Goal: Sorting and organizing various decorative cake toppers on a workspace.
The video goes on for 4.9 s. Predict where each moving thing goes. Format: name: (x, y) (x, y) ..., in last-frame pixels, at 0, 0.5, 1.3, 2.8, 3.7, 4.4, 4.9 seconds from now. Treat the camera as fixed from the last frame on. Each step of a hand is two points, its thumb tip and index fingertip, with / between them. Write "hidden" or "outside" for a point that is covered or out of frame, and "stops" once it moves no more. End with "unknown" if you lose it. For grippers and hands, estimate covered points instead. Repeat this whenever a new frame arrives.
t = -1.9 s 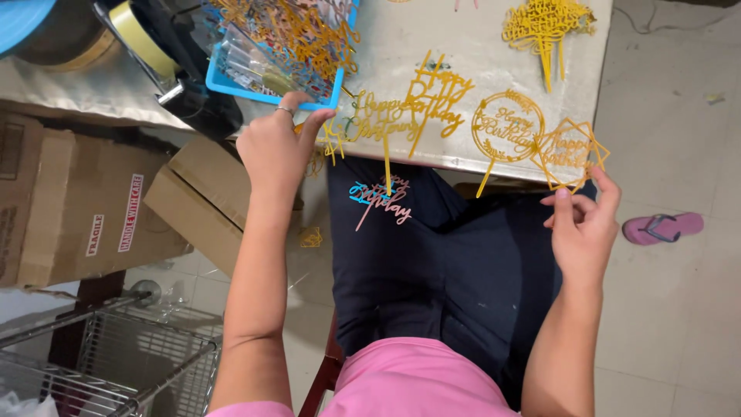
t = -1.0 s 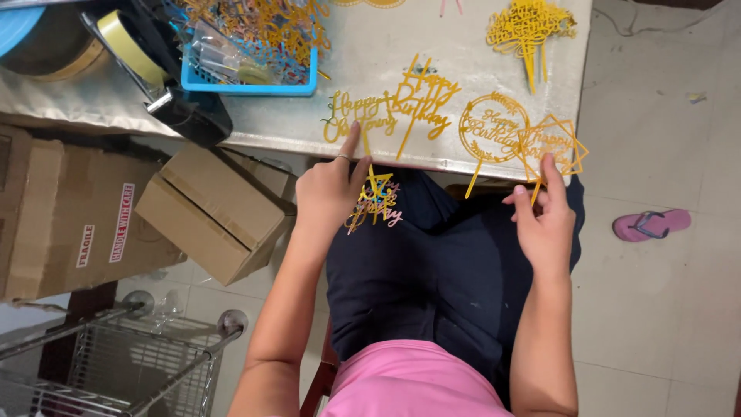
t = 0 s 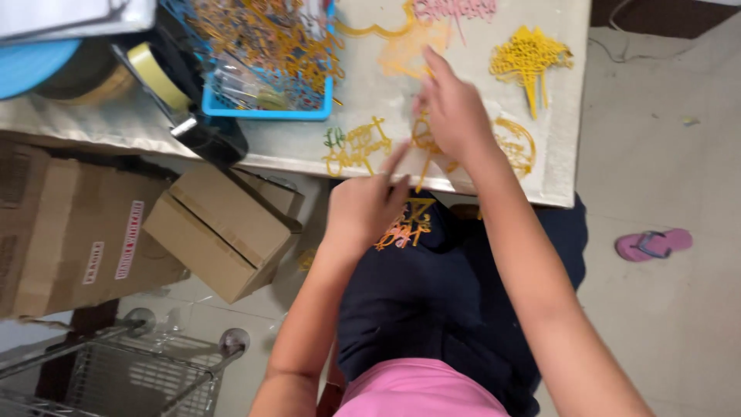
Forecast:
orange-gold geometric Happy Birthday topper: (415, 49) (374, 26) hidden (535, 9) (535, 9) (535, 9) hidden
gold Hello 2025 topper: (405, 222) (346, 222) (387, 210) (359, 199) (390, 195) (470, 192) (461, 181)
gold Happy Christening topper: (357, 146) (361, 149) (380, 133) (388, 139) stops
stack of gold lettered toppers: (530, 54) (530, 54) (530, 54) (517, 53) (521, 71) stops
left hand: (405, 184)/(403, 143) (336, 185)/(323, 151) (386, 175)/(383, 144) (343, 165)/(321, 123) (353, 147)/(354, 134) (467, 220)/(472, 223) (460, 208)/(464, 202)
right hand: (430, 84)/(428, 48) (364, 63)/(382, 33) (589, 11)/(580, 10) (414, 92)/(425, 48) (395, 217)/(393, 194) (505, 184)/(502, 159) (491, 205)/(494, 191)

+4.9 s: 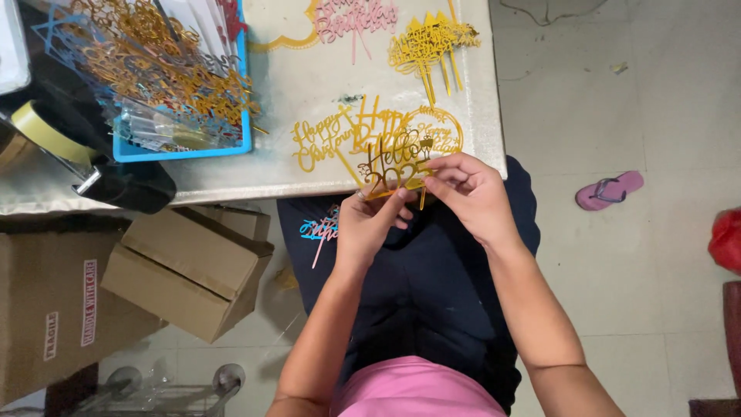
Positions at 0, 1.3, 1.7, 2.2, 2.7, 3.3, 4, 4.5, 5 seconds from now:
gold Hello 2025 topper: (396, 164) (451, 145) (454, 138) (455, 140) (447, 145) (448, 147) (325, 70) (302, 76) (296, 78)
left hand: (400, 191)/(405, 184) (434, 164)/(433, 148) (436, 153)/(438, 146) (434, 156)/(438, 147) (447, 167)/(442, 153) (445, 167)/(442, 162) (317, 76)/(323, 73) (307, 86)/(245, 57) (301, 110)/(268, 70)
right hand: (429, 181)/(430, 167) (462, 167)/(465, 154) (474, 158)/(468, 146) (461, 162)/(465, 155) (456, 165)/(460, 155) (473, 156)/(472, 152) (483, 150)/(473, 144) stops

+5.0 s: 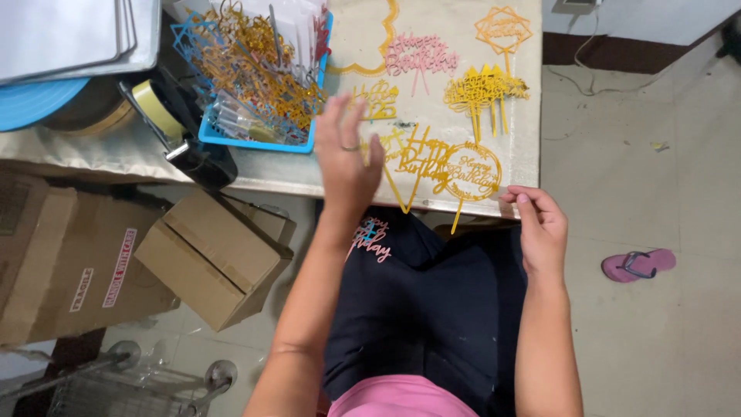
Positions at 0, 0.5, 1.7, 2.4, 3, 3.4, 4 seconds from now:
gold Happy Baptism topper with dove: hidden hidden (415, 148) (452, 178) (427, 165) (404, 156) (425, 194)
gold Happy Valentine's Day topper: hidden hidden (423, 156) (463, 191) (469, 195) (482, 179) (492, 182)
gold Hello 2025 topper with silver back: hidden hidden hidden (480, 212) (490, 206) (525, 194) (519, 190)
left hand: (371, 133)/(355, 96) (272, 114)/(244, 91) (392, 156)/(380, 154) (432, 204)/(433, 188) (433, 198)/(437, 188) (407, 192)/(407, 177) (391, 188)/(407, 172)
right hand: (521, 198)/(511, 191) outside (474, 278)/(469, 272) (481, 232)/(479, 221) (492, 212)/(488, 205) (533, 199)/(527, 198) (521, 200)/(519, 195)

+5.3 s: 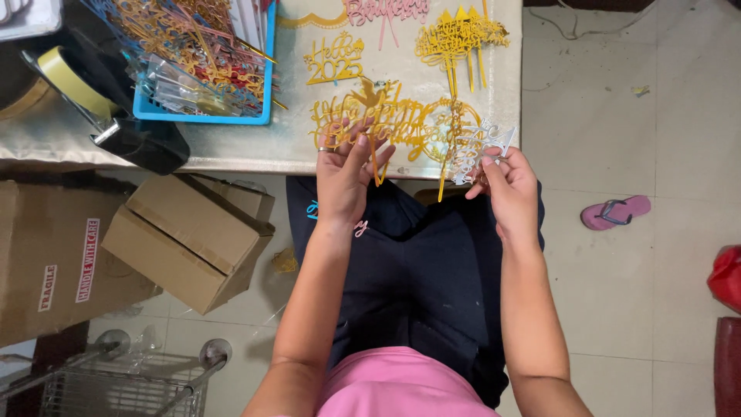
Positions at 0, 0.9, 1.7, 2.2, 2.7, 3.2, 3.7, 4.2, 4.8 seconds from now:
gold Happy Baptism topper with dove: (368, 119) (369, 115) (325, 101) (294, 135) (337, 128) (345, 114) (316, 109) (317, 108) (323, 115)
left hand: (361, 140)/(349, 120) (375, 140)/(368, 121) (338, 129)/(340, 111) (291, 161)/(294, 151) (337, 154)/(341, 148) (344, 140)/(341, 125) (310, 138)/(303, 129) (308, 132)/(286, 137) (336, 153)/(320, 134)

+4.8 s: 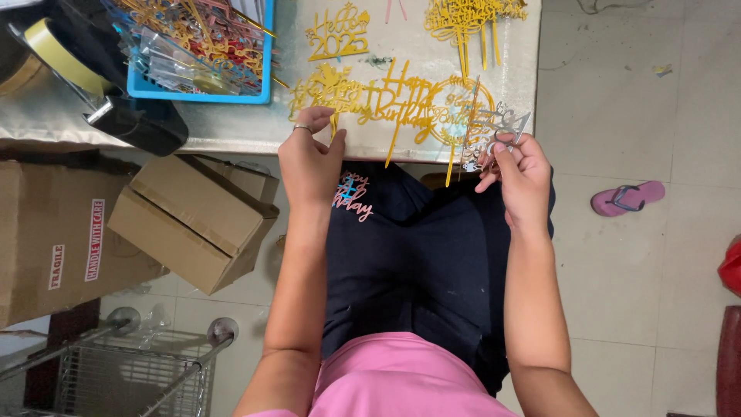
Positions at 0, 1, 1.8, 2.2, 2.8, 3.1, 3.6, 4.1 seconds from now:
gold Happy Valentine's Day topper: (472, 125) (473, 125) (465, 125) (465, 129) (343, 54) (291, 44) (283, 43) (294, 46)
gold Hello 2025 topper with silver back: (498, 133) (500, 131) (496, 139) (488, 157) (528, 144) (538, 138) (511, 142) (507, 146)
left hand: (342, 133)/(325, 112) (386, 162)/(376, 138) (437, 165)/(442, 142) (408, 156)/(408, 139) (310, 120)/(310, 103) (289, 122)/(290, 106) (297, 122)/(294, 107) (299, 124)/(296, 107)
right hand: (500, 143)/(496, 137) (501, 143)/(499, 137) (496, 150)/(494, 143) (482, 164)/(483, 158) (527, 159)/(533, 156) (536, 153)/(541, 149) (514, 153)/(515, 150) (510, 154)/(511, 151)

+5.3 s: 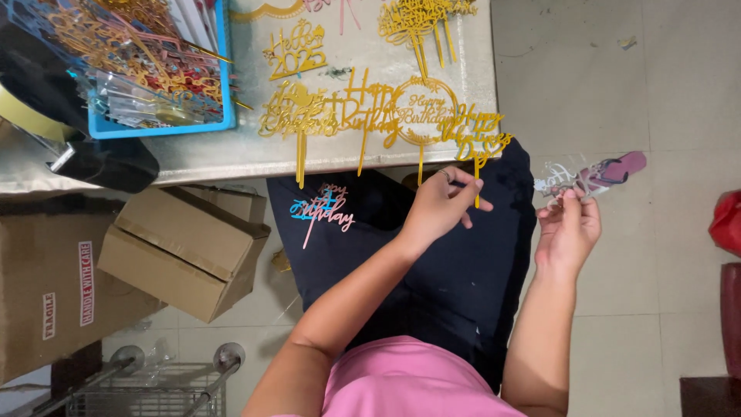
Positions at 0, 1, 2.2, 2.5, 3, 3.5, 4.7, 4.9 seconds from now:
gold Happy Valentine's Day topper: (477, 136) hidden outside outside outside hidden hidden hidden
gold Hello 2025 topper with silver back: (572, 182) (548, 158) (426, 99) (410, 103) (328, 100) (258, 108) (285, 46) (290, 43)
left hand: (479, 184)/(475, 187) outside (400, 107)/(401, 88) (389, 116)/(394, 101) (315, 96)/(302, 72) (231, 99)/(207, 83) (270, 37)/(255, 7) (264, 28)/(256, 4)
right hand: (571, 191)/(575, 192) (551, 169)/(552, 168) (450, 107)/(458, 97) (415, 126)/(409, 113) (462, 142)/(460, 133) (396, 176)/(394, 151) (431, 235)/(428, 220) (465, 293)/(444, 261)

